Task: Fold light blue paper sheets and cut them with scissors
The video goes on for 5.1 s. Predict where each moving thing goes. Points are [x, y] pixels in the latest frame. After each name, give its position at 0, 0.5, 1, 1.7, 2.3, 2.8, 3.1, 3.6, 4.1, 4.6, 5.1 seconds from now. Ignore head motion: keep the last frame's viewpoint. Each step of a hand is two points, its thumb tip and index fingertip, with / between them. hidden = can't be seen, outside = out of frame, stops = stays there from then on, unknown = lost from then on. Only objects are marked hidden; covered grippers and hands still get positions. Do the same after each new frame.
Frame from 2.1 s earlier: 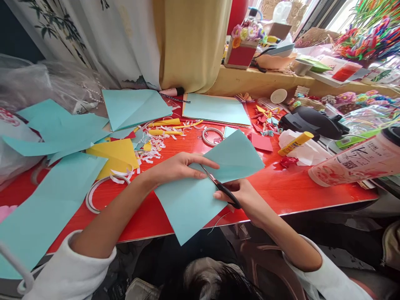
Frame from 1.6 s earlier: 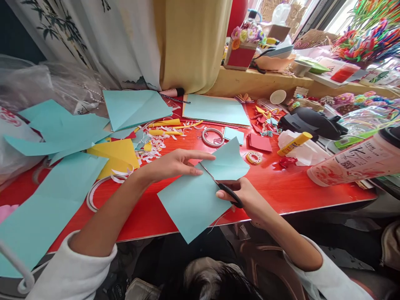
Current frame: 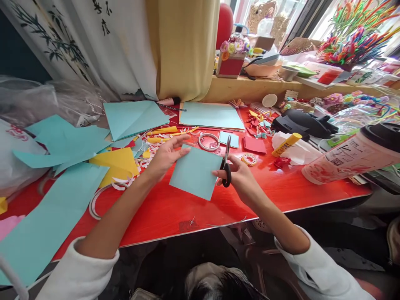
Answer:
black-handled scissors: [226, 165] [239, 150] [248, 140] [204, 178] [201, 176] [202, 169] stops
light blue paper sheet: [196, 172] [212, 152] [196, 139] [175, 125] [158, 133] [172, 133] [185, 129] [187, 129] [188, 129] [188, 130] [184, 133]
left hand: [191, 149]/[192, 137] [199, 165]/[202, 142] [188, 146]/[186, 150] [176, 138]/[181, 139] [183, 143]/[187, 140] [184, 143]/[187, 141] [190, 148]/[187, 144] [190, 148]/[189, 148] [190, 148]/[192, 154] stops
right hand: [213, 170]/[217, 161] [225, 149]/[229, 146] [232, 142]/[236, 134] [189, 184]/[190, 180] [186, 178]/[189, 177] [188, 173]/[191, 172] [195, 165]/[194, 173] [193, 168]/[194, 174] [192, 169]/[194, 173] [192, 169]/[196, 175] [193, 169]/[201, 178]

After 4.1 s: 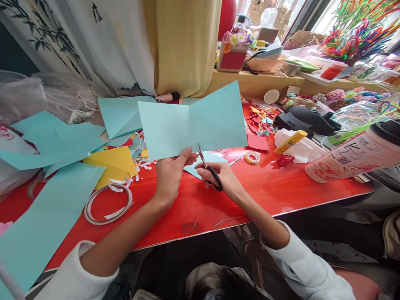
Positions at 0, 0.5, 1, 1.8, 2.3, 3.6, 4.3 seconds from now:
black-handled scissors: [208, 167] [207, 167] [207, 166] [208, 166] [209, 165] [211, 160] [212, 159]
light blue paper sheet: [191, 126] [190, 127] [186, 130] [194, 130] [194, 131] [199, 137] [201, 138]
left hand: [193, 147]/[195, 153] [193, 148]/[196, 156] [193, 148]/[195, 155] [198, 151]/[199, 158] [199, 154]/[198, 159] [204, 159]/[203, 163] [206, 159]/[207, 170]
right hand: [196, 170]/[196, 174] [196, 169]/[199, 176] [197, 169]/[204, 179] [197, 168]/[209, 180] [197, 167]/[206, 177] [200, 162]/[210, 176] [201, 160]/[211, 176]

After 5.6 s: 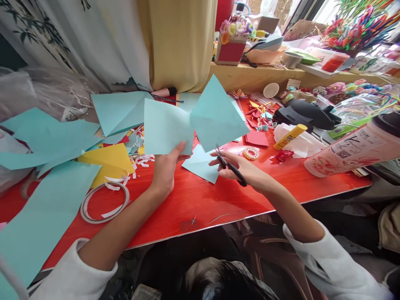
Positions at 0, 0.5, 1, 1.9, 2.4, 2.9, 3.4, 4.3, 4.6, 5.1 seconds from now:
black-handled scissors: [229, 165] [255, 140] [270, 148] [270, 150] [276, 151] [262, 149] [238, 142] [245, 149] [280, 157] [273, 150]
light blue paper sheet: [193, 123] [205, 138] [215, 149] [216, 157] [215, 155] [192, 132] [204, 143] [210, 151] [255, 168] [258, 174]
light blue paper square: hidden hidden hidden hidden [245, 166] [233, 157] hidden hidden hidden hidden
left hand: [186, 141]/[182, 135] [197, 146]/[198, 139] [191, 144]/[190, 138] [192, 146]/[190, 145] [188, 145]/[188, 143] [181, 132]/[180, 136] [196, 146]/[185, 139] [198, 146]/[198, 147] [196, 160]/[184, 150] [191, 157]/[185, 155]
right hand: [216, 172]/[212, 156] [238, 147]/[242, 134] [248, 151]/[250, 137] [251, 155]/[252, 144] [256, 158]/[259, 147] [246, 153]/[249, 144] [224, 139]/[226, 131] [227, 150]/[233, 134] [261, 161]/[263, 148] [253, 146]/[258, 134]

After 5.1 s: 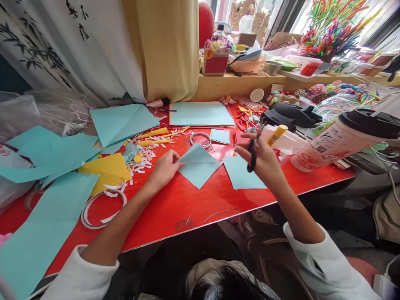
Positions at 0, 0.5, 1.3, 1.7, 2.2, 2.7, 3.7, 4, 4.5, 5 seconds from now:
black-handled scissors: [253, 150] [221, 144] [246, 133] [215, 183] [198, 152] [189, 166] [187, 163] stops
creased light blue paper sheet: [199, 165] [194, 146] [190, 141] [150, 127] [160, 127] [159, 127] [169, 128] [161, 130] [167, 128] [162, 131]
left hand: [184, 162]/[178, 160] [183, 149]/[183, 142] [181, 149]/[176, 158] [168, 141]/[166, 141] [167, 140]/[166, 143] [167, 143]/[166, 143] [170, 144]/[170, 144] [172, 146]/[169, 142] [173, 146]/[172, 146] [173, 147]/[172, 149]
right hand: [235, 148]/[241, 136] [207, 145]/[212, 138] [229, 137]/[230, 123] [198, 186]/[198, 177] [184, 150]/[188, 157] [175, 169]/[187, 177] [173, 165]/[185, 173] [173, 165]/[180, 173] [174, 164]/[183, 174] [173, 164]/[184, 175]

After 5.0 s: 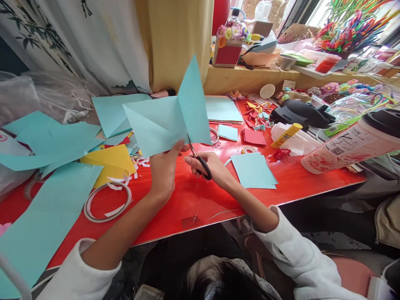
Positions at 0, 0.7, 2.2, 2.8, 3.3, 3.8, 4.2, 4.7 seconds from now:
black-handled scissors: [198, 157] [198, 161] [205, 161] [203, 154] [204, 152] [207, 151] [204, 158] [201, 157]
creased light blue paper sheet: [175, 121] [156, 123] hidden [190, 127] [191, 126] [183, 131] [190, 138] [191, 139]
right hand: [184, 159]/[193, 171] [184, 159]/[194, 170] [189, 154]/[196, 166] [189, 151]/[199, 165] [192, 148]/[200, 167] [195, 147]/[205, 164] [189, 155]/[206, 171] [186, 158]/[206, 171]

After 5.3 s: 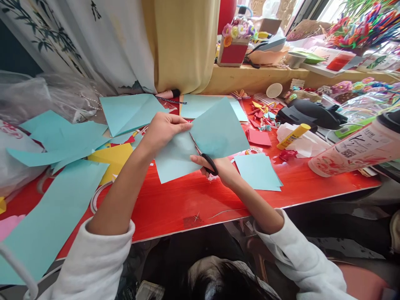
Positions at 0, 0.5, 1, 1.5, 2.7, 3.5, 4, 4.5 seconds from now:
black-handled scissors: [204, 157] [204, 157] [205, 156] [205, 157] [232, 145] [211, 197] [210, 207] [209, 203]
creased light blue paper sheet: [194, 143] [192, 147] [181, 161] [179, 160] [164, 182] [168, 183] [174, 181] [203, 145]
light blue paper square: hidden hidden [218, 131] [211, 127] [196, 148] [196, 148] [196, 148] hidden
right hand: [189, 157]/[204, 167] [190, 158]/[204, 165] [191, 156]/[209, 164] [191, 158]/[209, 169] [222, 145]/[223, 143] [221, 204]/[214, 183] [220, 220]/[211, 194] [217, 211]/[212, 191]

